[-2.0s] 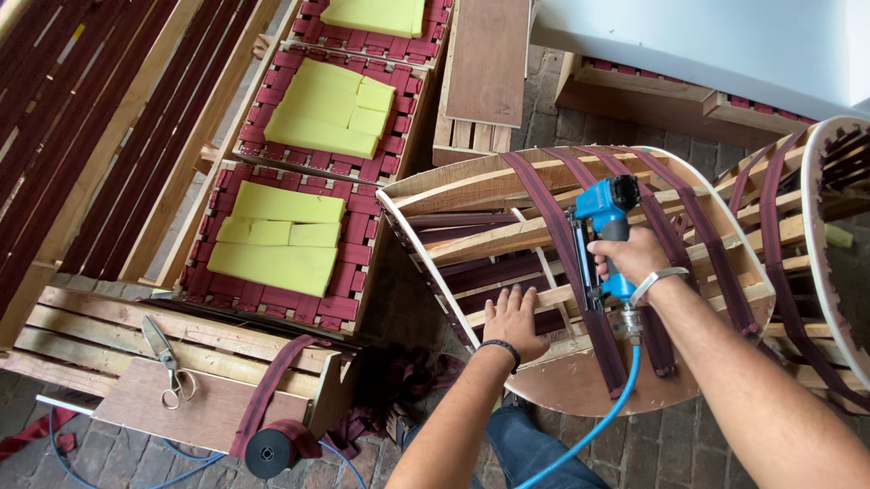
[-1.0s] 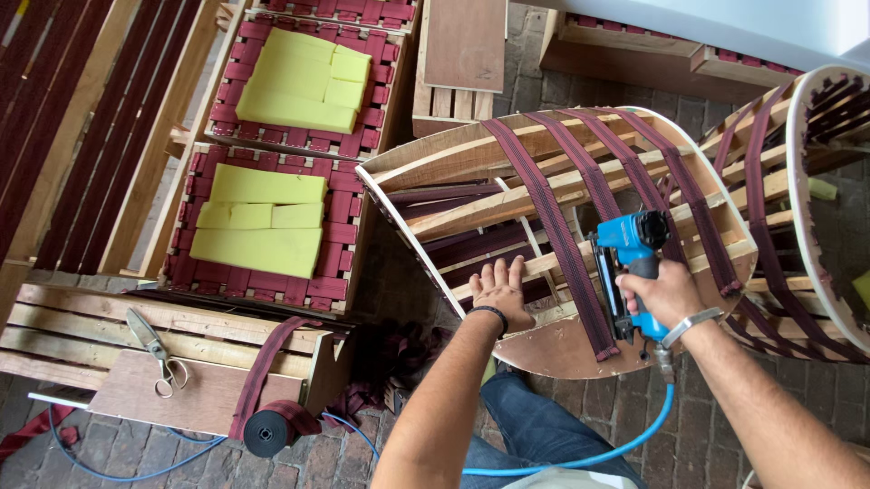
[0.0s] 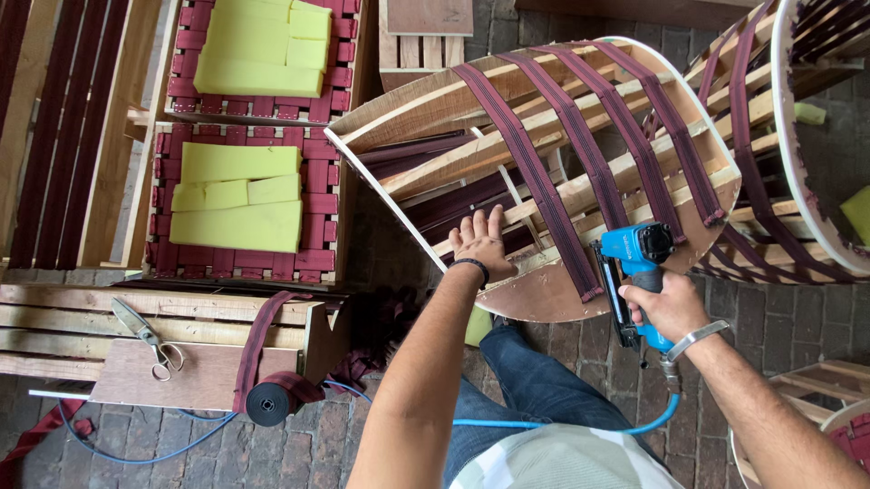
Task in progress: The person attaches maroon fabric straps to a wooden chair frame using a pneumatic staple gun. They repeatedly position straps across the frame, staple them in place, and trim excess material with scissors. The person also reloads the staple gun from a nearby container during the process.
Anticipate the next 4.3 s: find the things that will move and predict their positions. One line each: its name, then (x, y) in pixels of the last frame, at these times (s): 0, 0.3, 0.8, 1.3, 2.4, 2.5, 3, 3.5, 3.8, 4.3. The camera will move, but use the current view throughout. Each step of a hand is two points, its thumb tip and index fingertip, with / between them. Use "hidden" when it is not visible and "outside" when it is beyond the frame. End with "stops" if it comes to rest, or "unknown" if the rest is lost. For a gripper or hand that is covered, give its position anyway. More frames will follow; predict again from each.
blue pneumatic staple gun: (636, 278) (644, 300) (667, 267) (421, 313) (218, 354) (212, 360) (222, 354) stops
curved wooden chair frame with straps: (537, 177) (539, 180) (562, 177) (559, 170) (559, 170) (559, 170) (559, 170) (544, 203) (533, 189) (544, 218)
left hand: (511, 275)/(498, 205) (510, 276)/(497, 206) (515, 274)/(494, 233) (468, 357)/(402, 307) (252, 382)/(238, 367) (256, 376)/(242, 361) (383, 280)/(377, 258) (518, 258)/(496, 214) (511, 254)/(492, 212) (540, 343)/(536, 307)
right hand: (623, 290)/(631, 297) (628, 311)/(636, 320) (629, 268)/(634, 248) (424, 284)/(409, 274) (364, 355)/(366, 353) (367, 350)/(368, 348) (535, 275)/(533, 271) (532, 153)/(531, 114) (531, 153)/(526, 115) (576, 219)/(574, 194)

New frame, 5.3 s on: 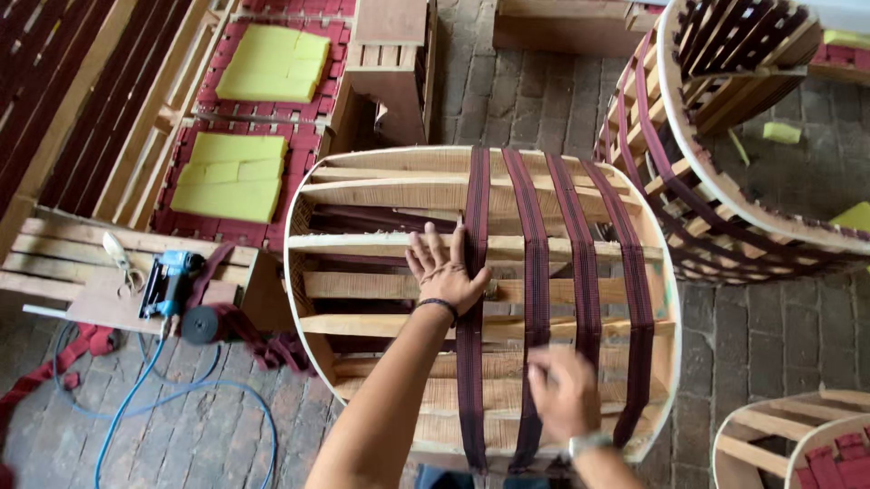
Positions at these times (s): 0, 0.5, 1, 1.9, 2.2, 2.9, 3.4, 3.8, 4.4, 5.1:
curved wooden chair frame with straps: (483, 302) (503, 343) (472, 352) (465, 362) (469, 365) (481, 217) (495, 217) (515, 224) (528, 230) (559, 249)
left hand: (488, 267)/(457, 220) (496, 424)/(468, 377) (442, 475)/(427, 424) (418, 305)/(424, 296) (418, 304)/(418, 301) (432, 249)/(416, 222) (446, 344)/(445, 311) (454, 313)/(447, 276) (473, 347)/(480, 300) (253, 317)/(247, 308)
right hand: (527, 362)/(529, 351) (531, 322)/(541, 303) (495, 393)/(510, 380) (515, 368)/(527, 347) (520, 338)/(520, 328) (544, 253)/(551, 247) (536, 325)/(535, 305) (542, 362)/(545, 348) (472, 296)/(477, 254) (463, 239)/(492, 193)

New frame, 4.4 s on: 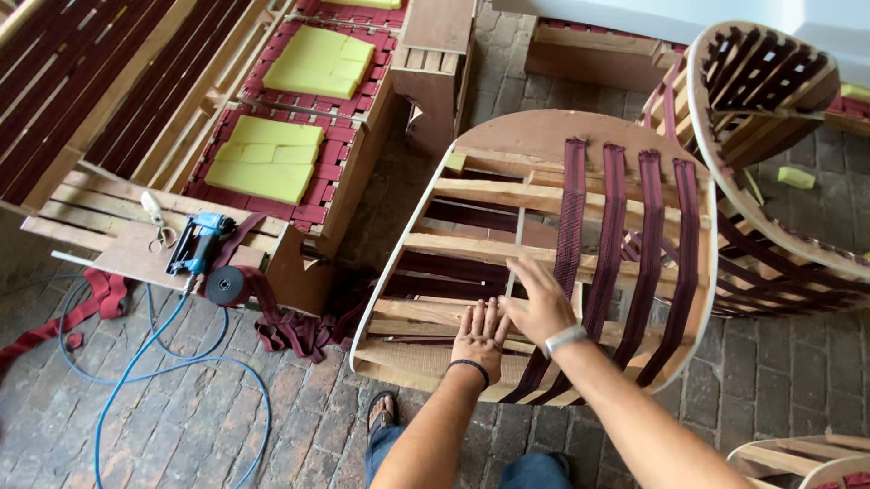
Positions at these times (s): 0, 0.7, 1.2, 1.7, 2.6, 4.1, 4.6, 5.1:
blue pneumatic staple gun: (198, 244) (198, 244) (198, 244) (198, 244) (198, 244) (611, 197) (610, 162) (573, 136)
curved wooden chair frame with straps: (544, 258) (570, 279) (565, 301) (554, 296) (547, 316) stops
maroon webbing strap running from a roll: (237, 239) (237, 239) (247, 241) (219, 232) (155, 334) (505, 206) (523, 204) (528, 197)
left hand: (495, 349)/(507, 307) (289, 297)/(284, 288) (256, 274)/(257, 266) (218, 268)/(214, 258) (185, 340)/(201, 334) (511, 213)/(510, 216) (530, 190)/(523, 181) (533, 190)/(531, 188)
right hand: (503, 300)/(512, 263) (497, 250)/(527, 213) (503, 253)/(533, 228) (463, 237)/(478, 220) (238, 287)/(240, 288) (601, 213)/(609, 210) (592, 185)/(599, 194) (564, 157)/(569, 165)

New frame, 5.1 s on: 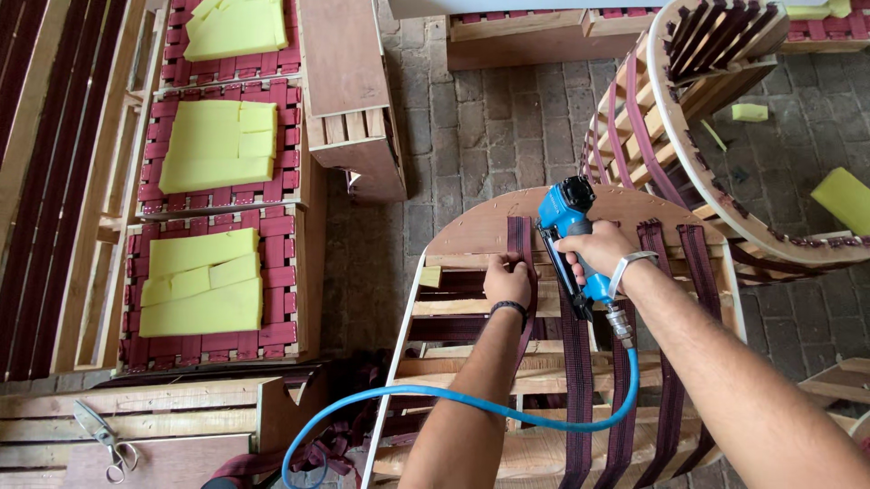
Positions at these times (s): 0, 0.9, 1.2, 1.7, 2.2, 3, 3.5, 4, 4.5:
blue pneumatic staple gun: (574, 244) (540, 234) (544, 235) (638, 331) (598, 380) outside outside (594, 429) (622, 353)
curved wooden chair frame with straps: (564, 340) (564, 340) (564, 340) (564, 340) (564, 340) (564, 340) (564, 340) (564, 340) (585, 296)
maroon webbing strap running from a roll: (521, 278) (527, 290) (528, 292) (524, 311) (526, 380) (502, 426) (506, 281) stops
left hand: (522, 263)/(517, 259) (529, 267)/(523, 260) (527, 266)/(522, 259) (515, 300)/(500, 267) outside outside/(436, 466) (465, 476)/(445, 458) (424, 417)/(421, 399) (432, 385)/(427, 385)
right hand: (557, 245)/(567, 253) (530, 242)/(544, 254) (531, 238)/(543, 247) (631, 314)/(612, 306) (604, 339)/(576, 327) (512, 447)/(485, 422) (552, 433)/(527, 401) (606, 398)/(588, 376) (619, 338)/(618, 329)

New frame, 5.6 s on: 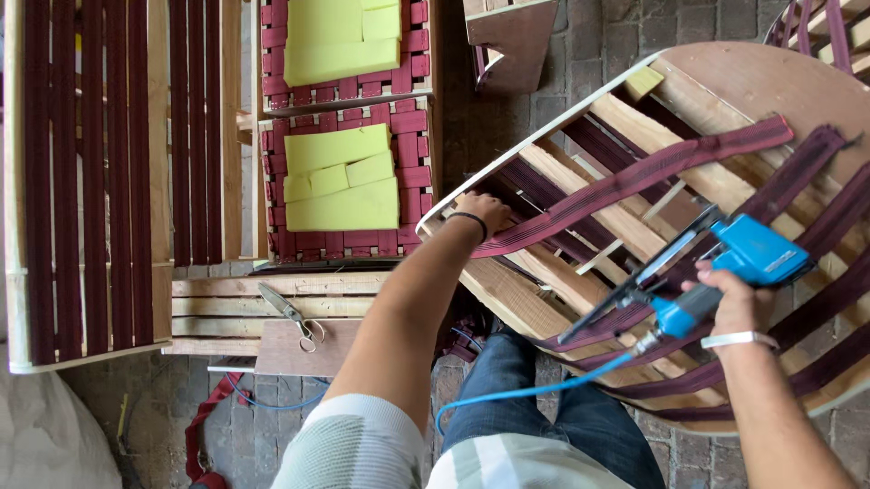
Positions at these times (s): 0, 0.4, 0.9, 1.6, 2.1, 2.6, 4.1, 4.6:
blue pneumatic staple gun: (714, 272) (682, 289) (662, 289) (697, 358) outside outside outside outside
left hand: (505, 229)/(504, 221) (479, 217)/(492, 207) (486, 300)/(489, 264) (531, 419)/(530, 391) outside outside outside outside
right hand: (712, 276)/(716, 264) (675, 290)/(678, 280) (658, 291)/(665, 279) (693, 354)/(688, 347) outside outside outside outside

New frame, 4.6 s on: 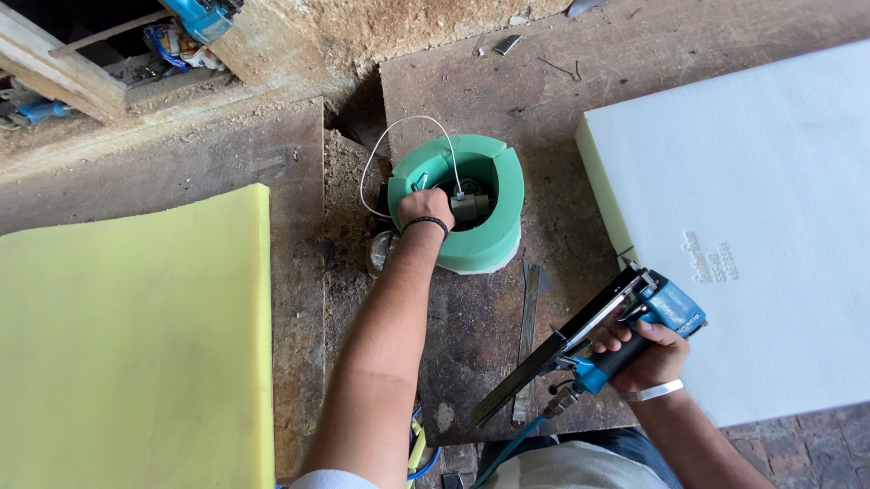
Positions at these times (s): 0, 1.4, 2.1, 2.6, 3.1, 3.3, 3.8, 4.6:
blue pneumatic staple gun: (628, 329) (669, 346) (566, 322) (401, 471) outside outside outside outside
strip of metal staples: hidden (562, 266) (534, 325) hidden hidden hidden hidden hidden
block of metal staples: hidden (573, 279) (468, 270) (468, 270) hidden hidden hidden hidden
left hand: (441, 215)/(438, 211) (566, 251)/(552, 246) (525, 340)/(510, 335) outside outside outside outside outside
right hand: (646, 329)/(622, 316) (691, 347)/(664, 329) (575, 316)/(551, 316) (405, 454)/(386, 462) outside outside outside outside

